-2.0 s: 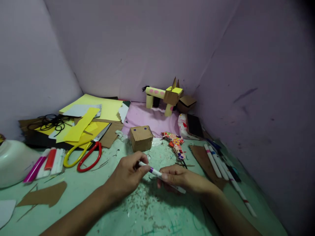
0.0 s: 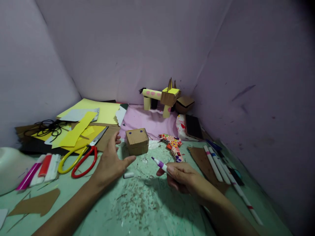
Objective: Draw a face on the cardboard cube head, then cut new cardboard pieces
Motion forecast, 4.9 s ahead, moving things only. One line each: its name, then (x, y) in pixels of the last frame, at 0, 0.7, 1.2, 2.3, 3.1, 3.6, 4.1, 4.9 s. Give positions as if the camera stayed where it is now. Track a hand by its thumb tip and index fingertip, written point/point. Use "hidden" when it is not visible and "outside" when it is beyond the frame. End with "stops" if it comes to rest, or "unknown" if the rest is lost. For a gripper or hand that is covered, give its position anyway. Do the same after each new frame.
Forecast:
white marker with purple tip: (170, 171) (185, 162) (188, 147) (186, 174) (177, 173) (149, 165) (180, 165) (177, 172)
cardboard cube head with ears and eyes: (137, 141) (143, 148) (148, 155) (148, 157) (142, 155) hidden hidden (153, 159)
left hand: (133, 153)/(120, 134) (141, 157)/(133, 137) (143, 165)/(138, 140) (144, 165)/(138, 141) (146, 164)/(137, 141) unknown
right hand: (165, 166)/(158, 180) (186, 155)/(182, 156) (179, 145)/(174, 144) (164, 162)/(165, 162) (161, 163)/(159, 160) (138, 156)/(140, 156) (162, 156)/(159, 158) (157, 162)/(157, 168)

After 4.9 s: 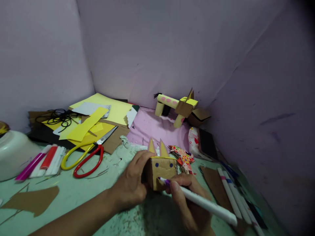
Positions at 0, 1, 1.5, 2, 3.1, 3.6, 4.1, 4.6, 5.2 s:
white marker with purple tip: (197, 199) (195, 198) (195, 197) (195, 198) (207, 203) (205, 202) (204, 200) (203, 201) (201, 201)
left hand: (146, 181)/(157, 158) (148, 180)/(157, 158) (149, 180)/(157, 159) (148, 180)/(157, 159) (152, 178)/(156, 156) (151, 178)/(156, 156) (152, 178)/(156, 156) (152, 179)/(156, 157) (149, 178)/(155, 156)
right hand: (172, 181)/(171, 188) (172, 182)/(168, 186) (171, 181)/(168, 185) (172, 180)/(169, 184) (182, 184)/(178, 189) (182, 184)/(176, 189) (181, 181)/(177, 188) (179, 182)/(177, 187) (177, 183)/(175, 188)

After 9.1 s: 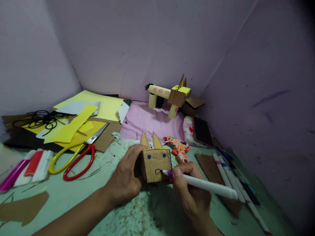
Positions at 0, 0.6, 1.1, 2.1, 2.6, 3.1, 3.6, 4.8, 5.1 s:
white marker with purple tip: (199, 184) (200, 193) (195, 193) (199, 188) (198, 186) (201, 187) (201, 187) (203, 192) (198, 192)
right hand: (175, 168)/(173, 178) (174, 175)/(172, 183) (170, 176)/(168, 182) (174, 172)/(173, 179) (174, 169)/(173, 178) (177, 170)/(175, 180) (176, 171)/(175, 179) (177, 174)/(175, 182) (172, 176)/(170, 183)

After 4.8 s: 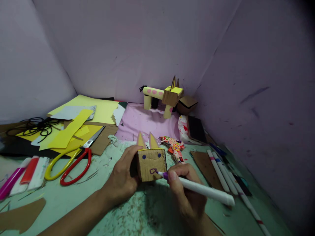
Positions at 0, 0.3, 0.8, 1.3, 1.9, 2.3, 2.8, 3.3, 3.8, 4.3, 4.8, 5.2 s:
right hand: (170, 172)/(169, 179) (166, 174)/(164, 181) (165, 173)/(164, 181) (167, 171)/(167, 180) (170, 169)/(169, 179) (170, 168)/(169, 178) (169, 170)/(168, 180) (168, 170)/(167, 179) (165, 172)/(163, 179) stops

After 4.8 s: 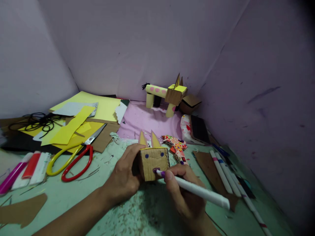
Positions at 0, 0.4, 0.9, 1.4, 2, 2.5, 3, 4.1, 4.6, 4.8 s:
white marker with purple tip: (192, 188) (192, 189) (195, 186) (195, 187) (194, 188) (192, 188) (191, 190) (195, 184) stops

